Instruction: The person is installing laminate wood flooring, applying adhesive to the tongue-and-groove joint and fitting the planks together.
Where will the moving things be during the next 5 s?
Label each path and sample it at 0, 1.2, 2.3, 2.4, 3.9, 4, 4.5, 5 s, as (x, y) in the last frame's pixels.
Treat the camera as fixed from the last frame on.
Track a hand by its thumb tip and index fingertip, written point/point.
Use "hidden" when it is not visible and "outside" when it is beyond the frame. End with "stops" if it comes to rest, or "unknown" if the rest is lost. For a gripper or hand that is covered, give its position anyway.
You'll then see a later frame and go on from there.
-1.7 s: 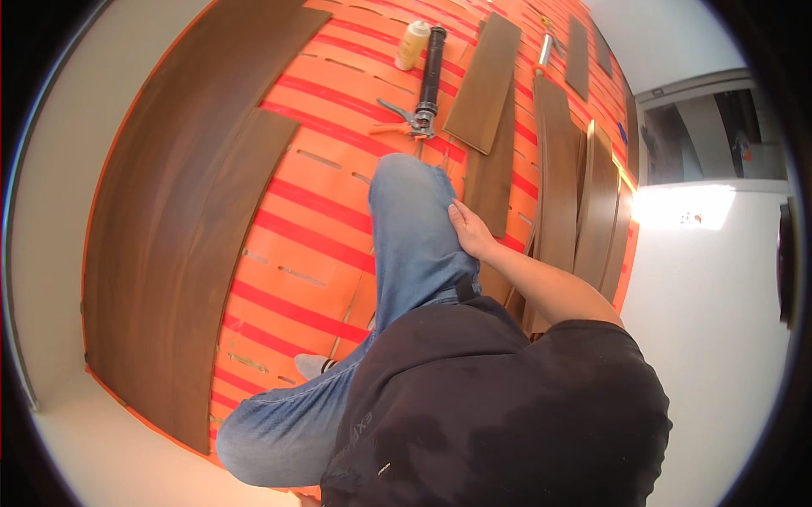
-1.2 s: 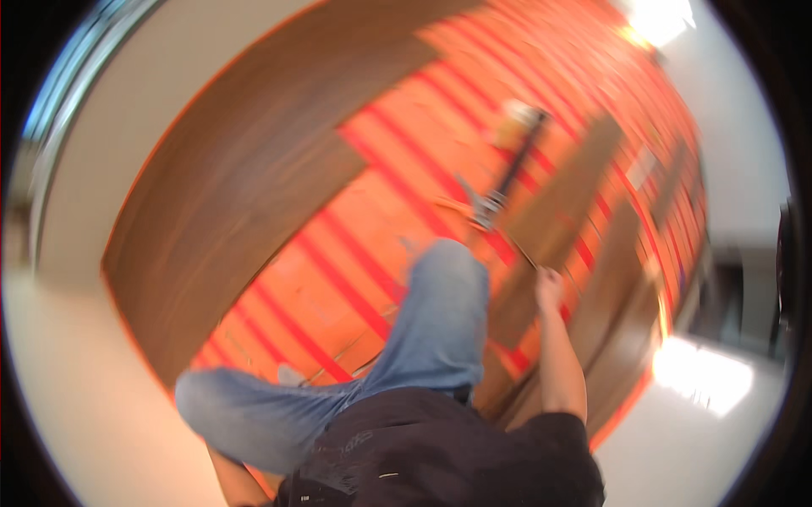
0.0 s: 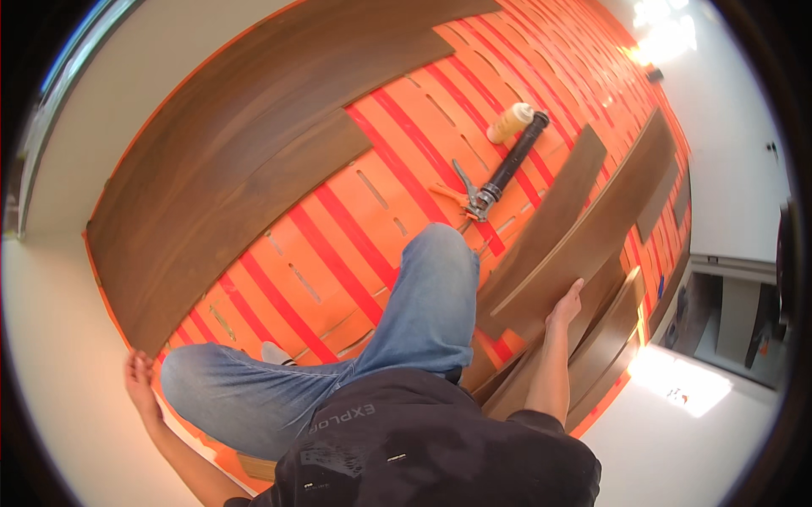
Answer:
long brown laminate plank: (587, 241) (211, 340) (200, 312) (200, 313) (207, 366) (212, 375) (249, 395) (296, 389)
yellow glue squeeze bottle: (510, 123) (490, 128) hidden hidden (157, 399) (263, 377) (506, 305) (567, 293)
left hand: (143, 357)/(142, 348) (228, 366)/(250, 318) (226, 385)/(253, 326) (226, 386)/(253, 326) (220, 396)/(250, 340) (219, 397)/(245, 341) (203, 399)/(217, 338) (200, 396)/(214, 335)
right hand: (581, 279)/(568, 279) (498, 133)/(498, 124) unknown

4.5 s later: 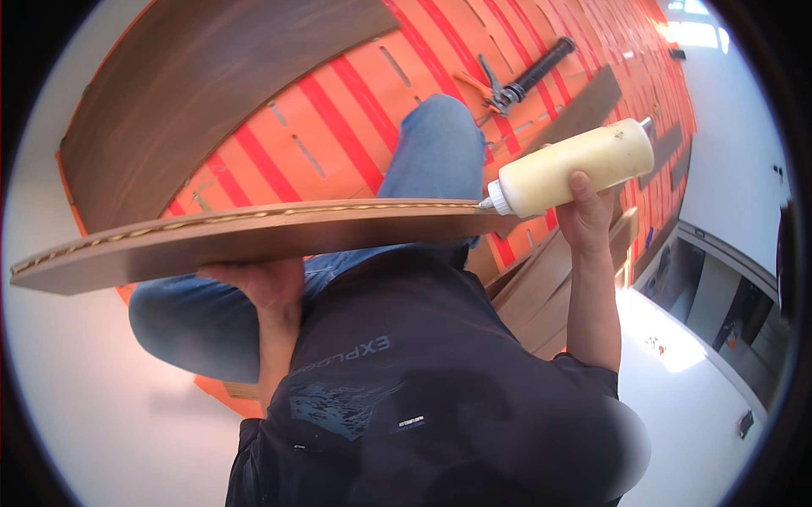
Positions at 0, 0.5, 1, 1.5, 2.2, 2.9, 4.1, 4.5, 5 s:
long brown laminate plank: (273, 237) (311, 232) (264, 239) (117, 236) (192, 221) (191, 213) (194, 209) (200, 220) (198, 220)
yellow glue squeeze bottle: (571, 169) (602, 192) (548, 109) (444, 78) (451, 56) stops
left hand: (193, 276)/(217, 200) (189, 272)/(213, 197) (107, 318)/(126, 254) (74, 393)/(63, 351) (175, 257)/(180, 242) (174, 245)/(183, 237) (177, 244)/(190, 239) (177, 250)/(202, 258) (174, 258)/(193, 265)
right hand: (576, 175)/(576, 142) (603, 193)/(603, 175) (542, 121)/(539, 89) (461, 55)/(460, 50) (306, 100)/(312, 103) (274, 101)/(286, 101) (279, 103)/(295, 100) (282, 112)/(292, 108) (292, 148)/(309, 155)

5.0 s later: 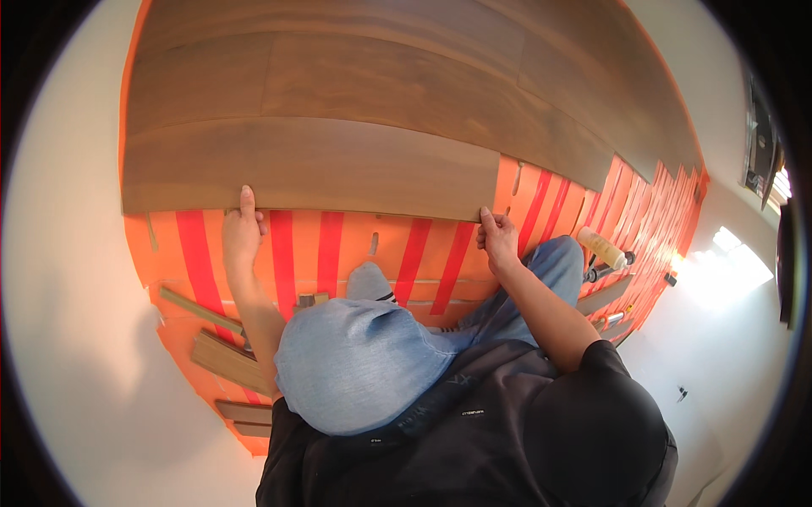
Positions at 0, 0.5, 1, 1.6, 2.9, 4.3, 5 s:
long brown laminate plank: (317, 165) (322, 166) (307, 161) (280, 155) (249, 158) (230, 174) (230, 174)
left hand: (246, 185)/(257, 206) (250, 182)/(259, 208) (259, 180)/(266, 214) (304, 181)/(289, 206) (292, 160)/(284, 188) (194, 154)/(193, 160) (155, 227)/(154, 224)
right hand: (483, 208)/(481, 220) (477, 204)/(481, 214) (482, 201)/(486, 212) (473, 217)/(478, 225) (346, 176)/(331, 162) (273, 78)/(255, 70) (276, 76)/(260, 68)

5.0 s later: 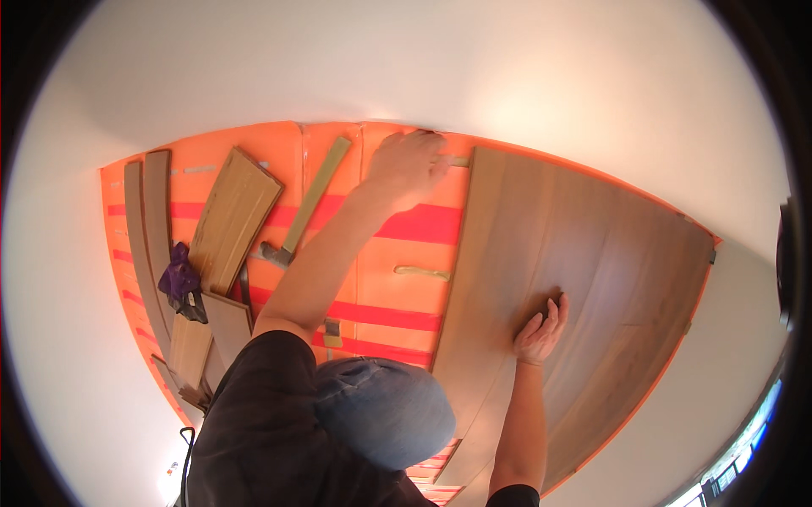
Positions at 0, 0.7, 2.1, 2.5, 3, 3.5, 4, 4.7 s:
small wooden spacer block: (685, 216) (685, 216) (682, 213) (687, 219) (624, 194) (618, 183) stops
left hand: (437, 158)/(435, 145) (399, 156)/(401, 148) (586, 264)/(565, 261) (587, 265)/(565, 262) (588, 264)/(568, 262) (589, 263)/(569, 261) (595, 264)/(572, 260) (485, 317)/(501, 304)
right hand: (542, 313)/(552, 299) (532, 307)/(544, 295) (674, 209)/(685, 218) (677, 208)/(688, 219) (615, 191)/(624, 190) (611, 190)/(620, 180) (551, 340)/(571, 330) (510, 369)/(533, 359)

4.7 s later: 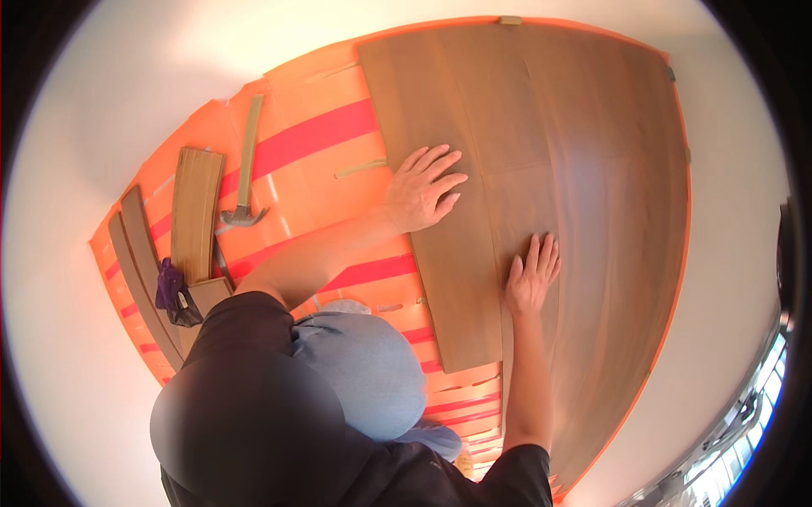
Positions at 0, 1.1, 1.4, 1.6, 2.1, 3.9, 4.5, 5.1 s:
left hand: (454, 198)/(463, 178) (455, 206)/(469, 182) (459, 209)/(471, 178) (480, 219)/(497, 182) (478, 223)/(495, 184) (617, 145)/(619, 122) (614, 128)/(620, 111) (613, 133)/(619, 116)
right hand: (519, 260)/(539, 240) (521, 284)/(527, 260) (515, 279)/(521, 253) (514, 275)/(522, 247) (570, 311)/(579, 288) (602, 271)/(607, 247) (611, 235)/(615, 209) (610, 233)/(615, 208)

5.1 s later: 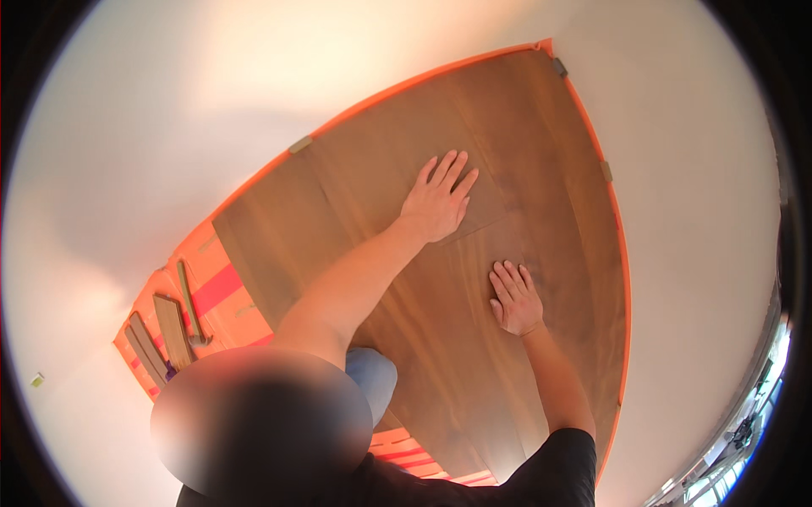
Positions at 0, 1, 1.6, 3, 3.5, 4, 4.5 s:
left hand: (463, 195)/(471, 167) (461, 197)/(467, 165) (456, 183)/(466, 155) (313, 298)/(315, 276) (321, 303)/(323, 278) stops
right hand: (492, 300)/(493, 273) (544, 297)/(556, 268) (409, 323)/(433, 302) (422, 395)/(431, 380) (380, 389)/(389, 374) (384, 404)/(393, 389) (375, 351)/(378, 331)

